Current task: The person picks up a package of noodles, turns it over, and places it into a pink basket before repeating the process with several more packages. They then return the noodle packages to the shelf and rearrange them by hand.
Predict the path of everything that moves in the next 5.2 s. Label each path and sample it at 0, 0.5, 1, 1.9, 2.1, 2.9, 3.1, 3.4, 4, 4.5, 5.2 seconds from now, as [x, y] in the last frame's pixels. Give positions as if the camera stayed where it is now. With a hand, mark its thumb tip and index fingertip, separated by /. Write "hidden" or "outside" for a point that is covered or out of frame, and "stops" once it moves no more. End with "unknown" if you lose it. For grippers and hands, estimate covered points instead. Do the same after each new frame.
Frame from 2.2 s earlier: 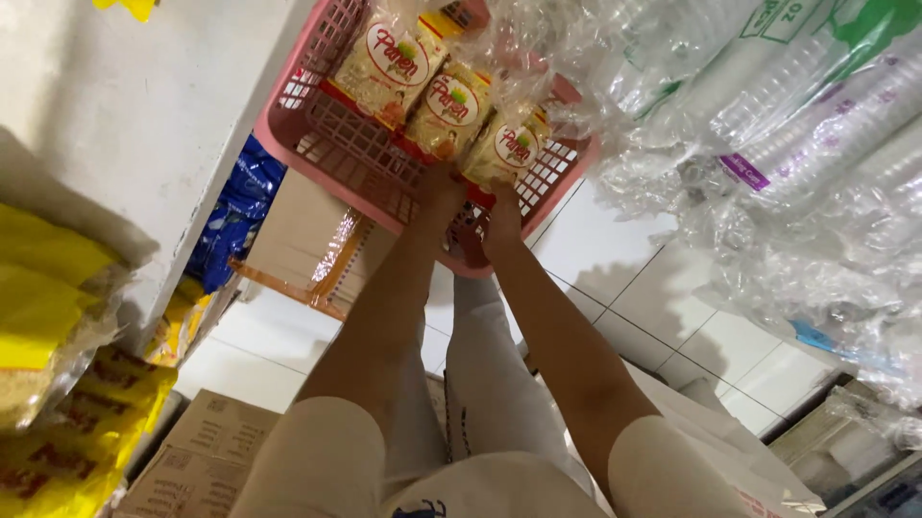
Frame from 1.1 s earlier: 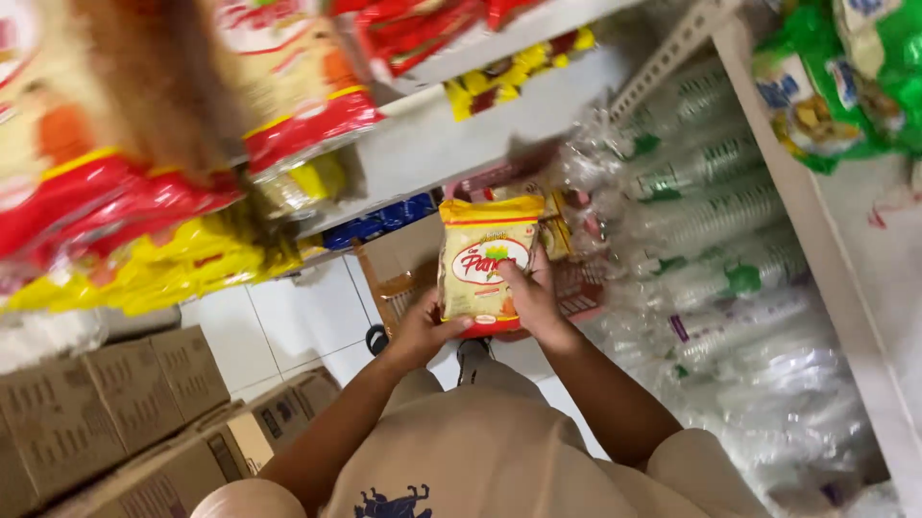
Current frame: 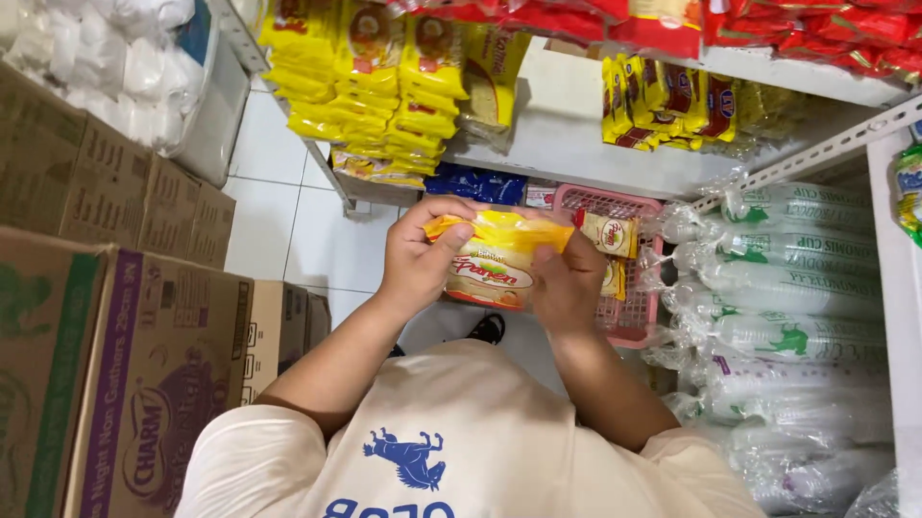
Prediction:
yellow and red Panen noodle packet: [494, 259] [452, 277] [446, 286] [462, 304] [463, 283] [453, 232] [437, 219] [447, 200] [481, 178] [559, 224] [585, 226]
left hand: [469, 227]/[471, 218] [398, 239]/[403, 230] [399, 266]/[408, 246] [387, 303]/[502, 261] [404, 267]/[494, 244] [420, 224]/[470, 207] [390, 204]/[454, 189] [394, 184]/[463, 170] [453, 175]/[504, 166] [586, 242]/[607, 163] [552, 203]/[553, 112]
right hand: [541, 246]/[532, 217] [517, 250]/[515, 244] [509, 253]/[493, 248] [514, 209]/[502, 199] [538, 201]/[546, 171] [412, 300]/[432, 227] [469, 238]/[508, 179] [462, 261]/[513, 180] [483, 253]/[536, 172] [607, 256]/[533, 185] [639, 269]/[560, 196]

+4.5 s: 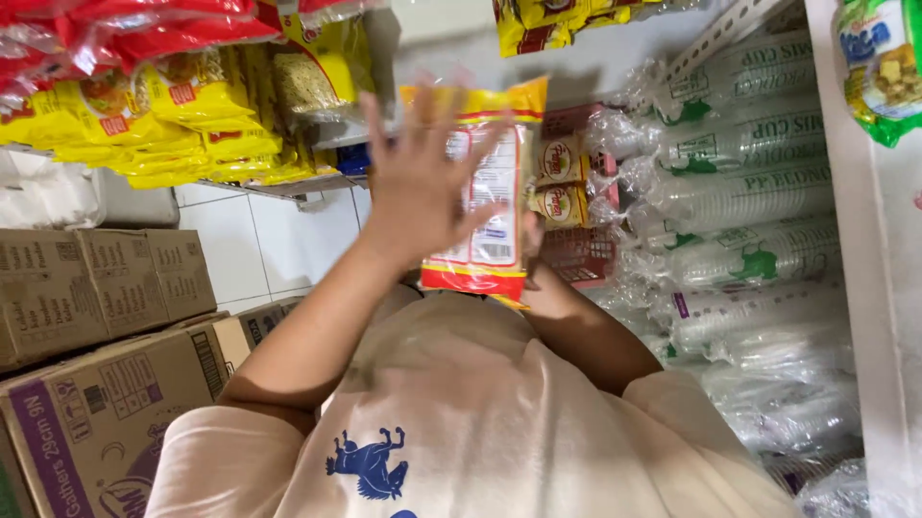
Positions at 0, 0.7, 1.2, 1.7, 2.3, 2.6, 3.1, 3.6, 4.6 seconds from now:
yellow and red Panen noodle packet: [480, 193] [513, 182] [565, 129] [480, 146] [452, 149] [457, 151] [453, 29] outside hidden
left hand: [514, 202]/[507, 111] [455, 179]/[420, 79] [494, 267]/[487, 188] [473, 217]/[457, 159] [413, 147]/[412, 112] [403, 128]/[399, 93] [376, 131]/[406, 96] [376, 150]/[394, 125] [518, 235]/[514, 226]
right hand: [534, 214]/[445, 157] [578, 213]/[480, 158] [616, 170]/[535, 108] [507, 188]/[546, 117] [488, 229]/[493, 172] [494, 238]/[495, 190] [519, 91]/[499, 65] outside [537, 249]/[532, 248]

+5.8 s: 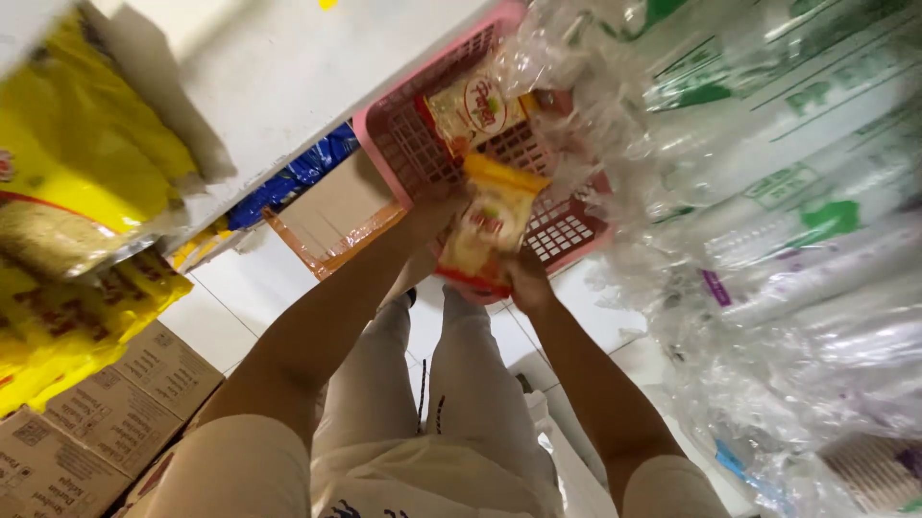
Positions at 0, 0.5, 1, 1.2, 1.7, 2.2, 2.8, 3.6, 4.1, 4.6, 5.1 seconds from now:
yellow and red Panen noodle packet: [490, 224] [402, 351] outside outside outside outside outside outside outside outside outside
left hand: [469, 188]/[474, 188] [347, 351]/[371, 339] outside outside outside outside outside outside outside outside outside
right hand: [497, 256]/[492, 244] [423, 336]/[416, 295] outside outside outside outside outside outside outside outside outside

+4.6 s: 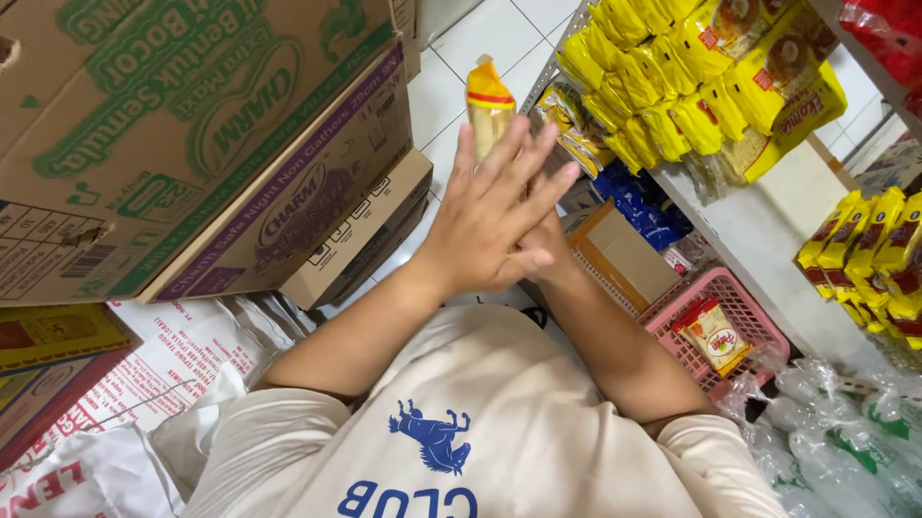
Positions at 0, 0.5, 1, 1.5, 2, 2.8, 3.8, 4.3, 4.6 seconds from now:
yellow and red Panen noodle packet: [491, 127] [540, 181] [556, 202] [482, 157] [475, 161] [520, 188] [614, 182] [856, 303] outside
left hand: [544, 246]/[549, 155] [531, 206]/[538, 118] [476, 123]/[455, 33] [476, 151]/[473, 122] [466, 150]/[467, 119] [485, 123]/[504, 129] [588, 203]/[594, 165] [798, 317]/[802, 263] [875, 324]/[873, 269]
right hand: [512, 221]/[528, 127] [557, 211]/[523, 137] [589, 201]/[528, 154] [499, 228]/[528, 159] [501, 170]/[553, 95] [585, 206]/[574, 141] [695, 190]/[720, 159] [848, 402]/[842, 354] outside

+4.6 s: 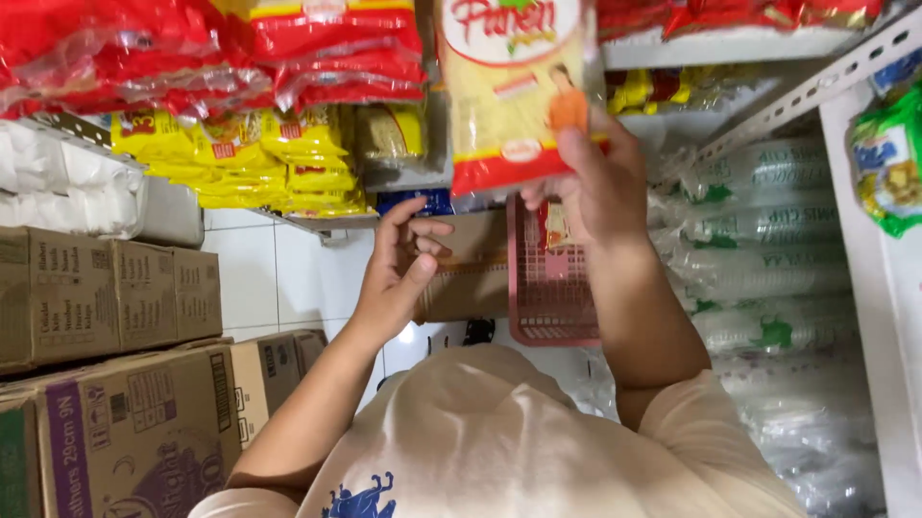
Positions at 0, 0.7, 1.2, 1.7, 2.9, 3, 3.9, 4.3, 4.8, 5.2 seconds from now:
yellow and red Panen noodle packet: [516, 72] outside hidden hidden hidden hidden outside outside hidden hidden
yellow and red Panen noodle packet: [556, 224] [556, 224] [556, 224] [556, 224] [573, 187] [567, 193] [415, 239] [291, 329] [126, 399] outside
left hand: [431, 259]/[421, 201] [445, 169]/[457, 145] [497, 132]/[511, 135] [551, 175]/[545, 176] [562, 185]/[562, 178] [560, 181]/[560, 173] [379, 223]/[376, 198] [209, 323]/[236, 307] outside/[47, 374] outside
right hand: [574, 139]/[551, 111] outside [645, 164]/[633, 147] [580, 222]/[570, 220] [580, 193]/[575, 194] [575, 205]/[570, 201] [428, 218]/[432, 199] [294, 290]/[286, 285] [104, 339]/[101, 337] outside

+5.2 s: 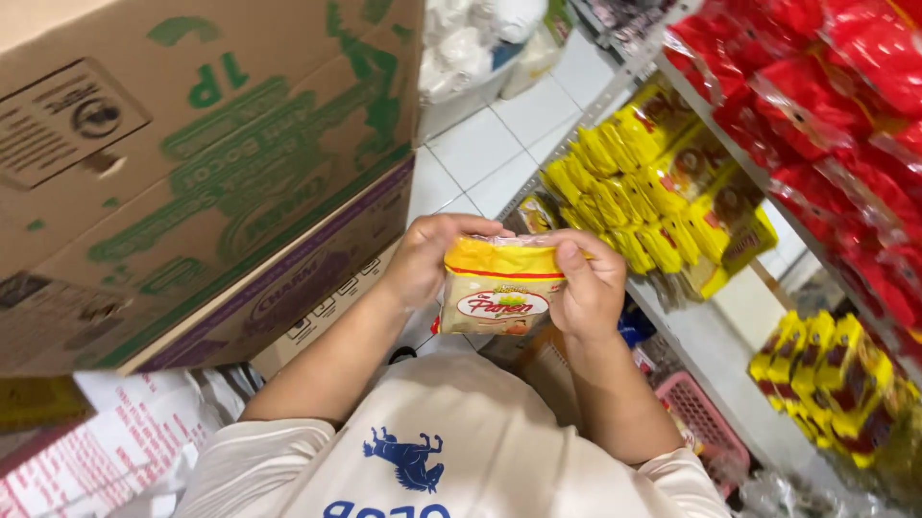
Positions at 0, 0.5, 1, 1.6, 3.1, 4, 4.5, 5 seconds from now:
yellow and red Panen noodle packet: [500, 288] [343, 207] [319, 154] [302, 70] [265, 96] [348, 93] [345, 91] [338, 43]
left hand: [449, 225]/[496, 229] [297, 210]/[399, 198] [303, 178]/[397, 171] [346, 217]/[354, 196] [245, 149]/[309, 115] [376, 126]/[336, 49] [365, 111]/[320, 33] [337, 108]/[325, 64]
right hand: [569, 242]/[545, 239] [410, 126]/[397, 125] [300, 87]/[325, 84] outside [309, 180]/[315, 93] [415, 131]/[360, 85] [420, 134]/[351, 95] [378, 114]/[363, 57]

